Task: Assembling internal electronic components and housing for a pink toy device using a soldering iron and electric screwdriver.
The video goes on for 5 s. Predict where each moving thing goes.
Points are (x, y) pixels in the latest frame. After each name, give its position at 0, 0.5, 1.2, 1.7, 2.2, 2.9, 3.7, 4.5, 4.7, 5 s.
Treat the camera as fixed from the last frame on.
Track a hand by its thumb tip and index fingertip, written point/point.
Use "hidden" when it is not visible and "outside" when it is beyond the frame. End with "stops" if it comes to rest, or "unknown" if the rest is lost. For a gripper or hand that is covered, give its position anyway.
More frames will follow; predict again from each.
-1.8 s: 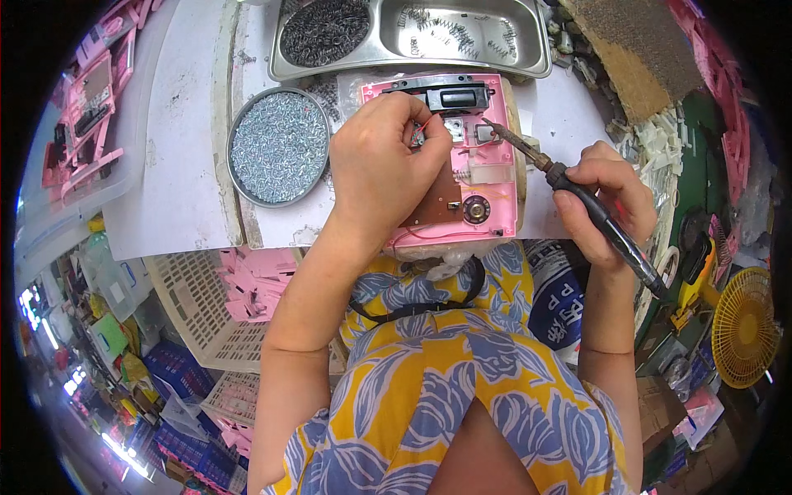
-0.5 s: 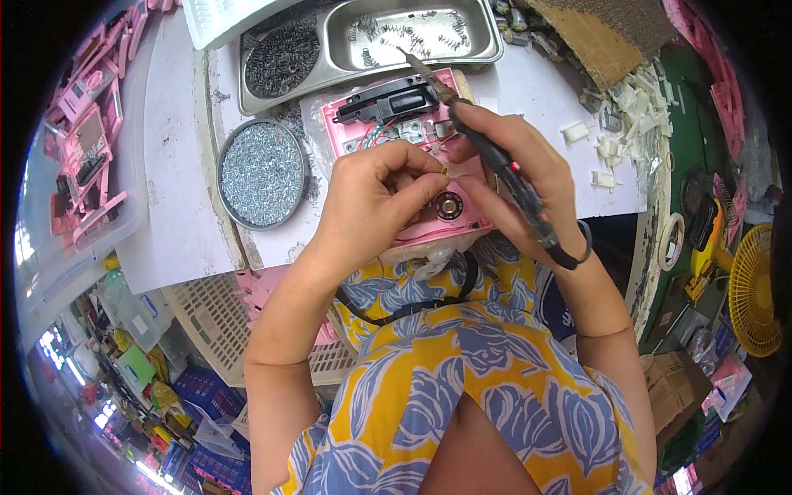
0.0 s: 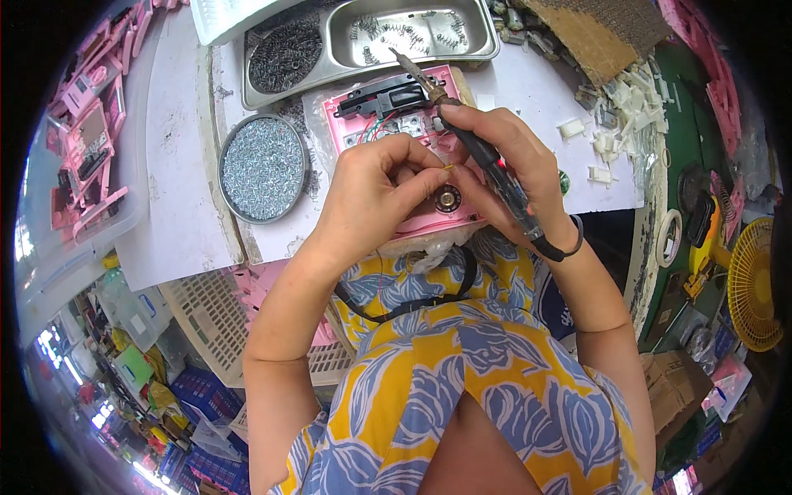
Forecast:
black soldering iron: (481, 150) (476, 146) (568, 238) (561, 232) (574, 230) (565, 229) (610, 239) hidden hidden hidden
left hand: (436, 175)/(430, 172) (436, 178)/(430, 174) (443, 186)/(450, 177) (443, 191)/(451, 178) (443, 189)/(451, 179) (435, 203)/(451, 188) (437, 203)/(441, 193) (422, 201)/(430, 191) (395, 184)/(407, 143) (380, 188)/(388, 161)
right hand: (469, 166)/(445, 112) (462, 166)/(442, 109) (543, 244)/(541, 216) (534, 237)/(533, 215) (549, 235)/(549, 209) (544, 235)/(539, 210) (597, 245)/(598, 211) (726, 218)/(723, 218) (660, 230)/(644, 201) (453, 221)/(455, 180)

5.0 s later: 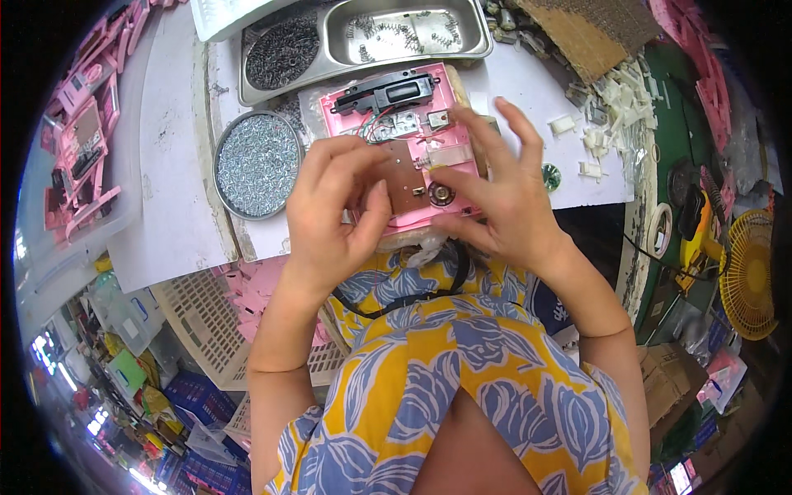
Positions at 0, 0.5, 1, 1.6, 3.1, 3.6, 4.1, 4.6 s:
pink toy housing with electronics: (401, 151) (409, 154) (409, 155) (407, 155) (415, 231) stops
pink plastic back cover: hidden hidden hidden hidden hidden (360, 102) (567, 151) (452, 137)
small white plastic cap: (479, 103) (479, 123) (461, 122) (441, 121) (433, 120) (433, 120) (433, 120) hidden
left hand: (373, 183)/(382, 156) (402, 135)/(412, 115) (390, 141)/(401, 122) (406, 158)/(423, 123) (402, 179)/(400, 72) (346, 150)/(305, 77) (461, 240)/(439, 141) (404, 206)/(363, 119)
right hand: (445, 216)/(447, 175) (479, 155)/(483, 138) (454, 114)/(469, 113) (461, 115)/(466, 121) unknown

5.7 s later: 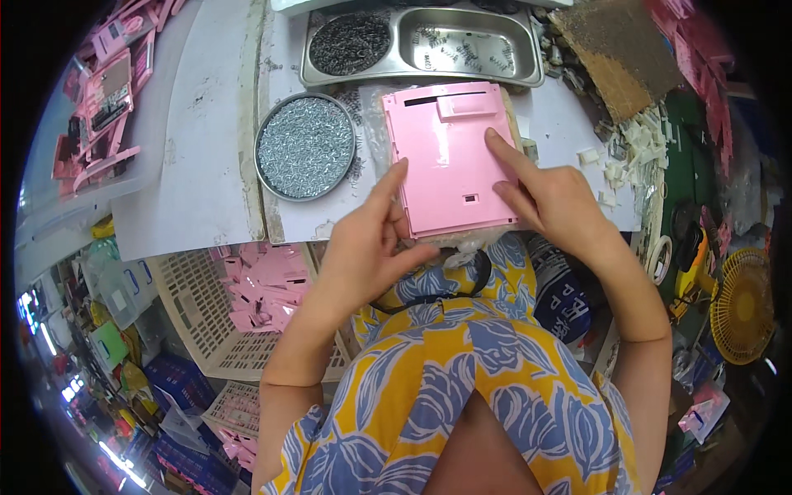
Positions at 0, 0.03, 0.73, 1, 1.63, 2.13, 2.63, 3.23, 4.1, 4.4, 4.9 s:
gray electric screwdriver: hidden hidden outside outside (628, 135) (664, 245) (632, 289) (674, 263) (668, 212) (675, 197) (647, 170)
left hand: (416, 236)/(399, 160) (419, 239)/(401, 159) (314, 144)/(305, 154) (390, 162)/(382, 162) (400, 159)/(390, 151) (304, 130)/(300, 128) (310, 133)/(298, 147) (492, 231)/(492, 223) (317, 153)/(308, 148) (287, 117)/(278, 134) (461, 187)/(450, 181)

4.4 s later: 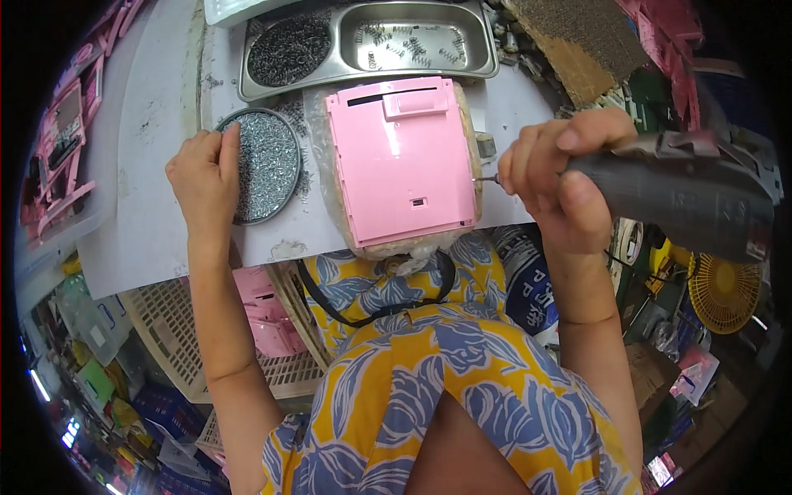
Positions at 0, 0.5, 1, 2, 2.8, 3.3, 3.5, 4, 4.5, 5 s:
gray electric screwdriver: (650, 192) (616, 159) (655, 157) (650, 157) (669, 182) (584, 27) (566, 18) (550, 103) (460, 111) outside
left hand: (233, 135)/(225, 153) (416, 194)/(403, 189) (448, 192)/(437, 185) (431, 182)/(422, 176) (446, 189)/(443, 177) (265, 171)/(255, 165) (253, 152)/(245, 157) (358, 190)/(347, 185) (372, 202)/(360, 191) (298, 166)/(288, 171)
right hand: (562, 186)/(570, 131) (492, 132)/(520, 115) (610, 158)/(591, 73) (576, 148)/(576, 93) (637, 204)/(594, 114) (493, 26)/(502, 16) (467, 29)/(472, 17) (544, 141)/(468, 29) (436, 170)/(406, 69) (334, 17)/outside

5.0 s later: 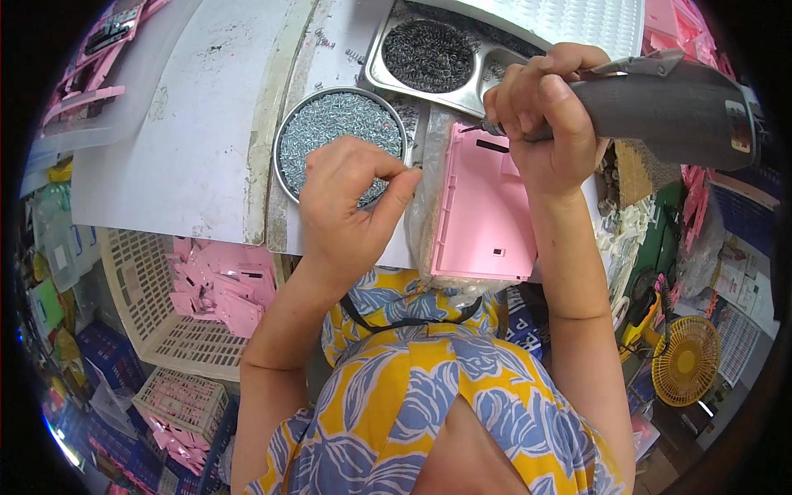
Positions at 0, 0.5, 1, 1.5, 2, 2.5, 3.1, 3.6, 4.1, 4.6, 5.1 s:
pink toy housing with electronics: hidden hidden hidden hidden hidden hidden (490, 202) (218, 293) hidden hidden hidden
pink plastic back cover: (488, 204) (488, 204) (488, 204) (488, 204) (488, 204) (488, 204) (494, 196) (219, 292) hidden hidden hidden
gray electric screwdriver: (631, 109) (605, 98) (644, 199) (596, 175) (655, 257) (601, 322) (675, 356) (662, 310) (696, 195) (731, 102) (731, 102)
left hand: (409, 175)/(400, 178) (427, 179)/(418, 177) (446, 189)/(443, 183) (356, 149)/(349, 148) (445, 223)/(443, 216) (384, 214)/(392, 162) (545, 164)/(549, 144) (219, 305)/(225, 293) (148, 15)/(164, 14) (106, 42)/(112, 36) (436, 168)/(440, 141)
right hand: (553, 87)/(552, 64) (491, 86)/(501, 74) (576, 196)/(562, 134) (445, 172)/(473, 159) (606, 269)/(587, 200) (506, 320)/(521, 274) (641, 405)/(657, 354) (697, 375)/(710, 323) (669, 237)/(679, 127) (617, 211)/(620, 181) (549, 191)/(511, 188)

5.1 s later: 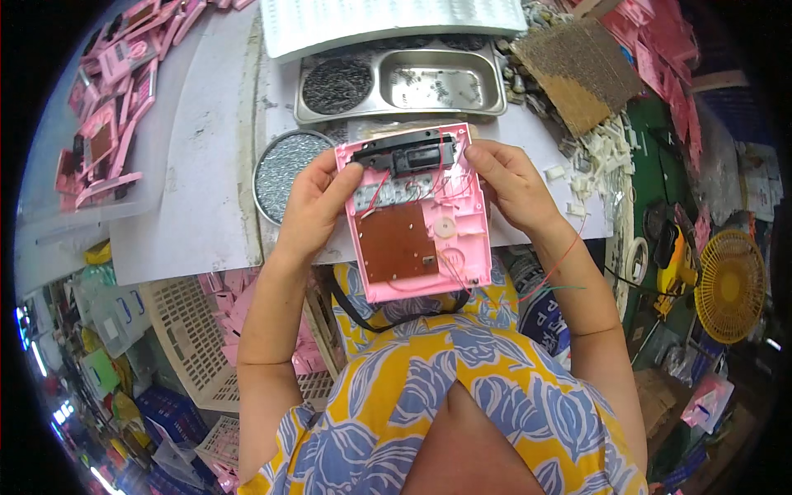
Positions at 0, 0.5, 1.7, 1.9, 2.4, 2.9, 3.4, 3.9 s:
pink toy housing with circuit board and loose wires: (413, 213) (423, 190) stops
white ribbed plastic tray: (394, 19) (394, 19) (394, 19) (394, 19) (394, 19) (394, 19) (394, 19) (367, 27)
left hand: (357, 167)/(365, 147) (419, 268)/(415, 252) (453, 236)/(454, 227) (447, 240)/(454, 231) (447, 246)/(461, 226) (411, 266)/(413, 256) (392, 294)/(391, 287) (249, 68)/(242, 69)
right hand: (468, 149)/(440, 162) (463, 163)/(478, 148) (507, 254)/(496, 201) (511, 229)/(504, 195) (486, 305)/(474, 265) (454, 269)/(445, 240) (400, 264)/(405, 255) (491, 15)/outside

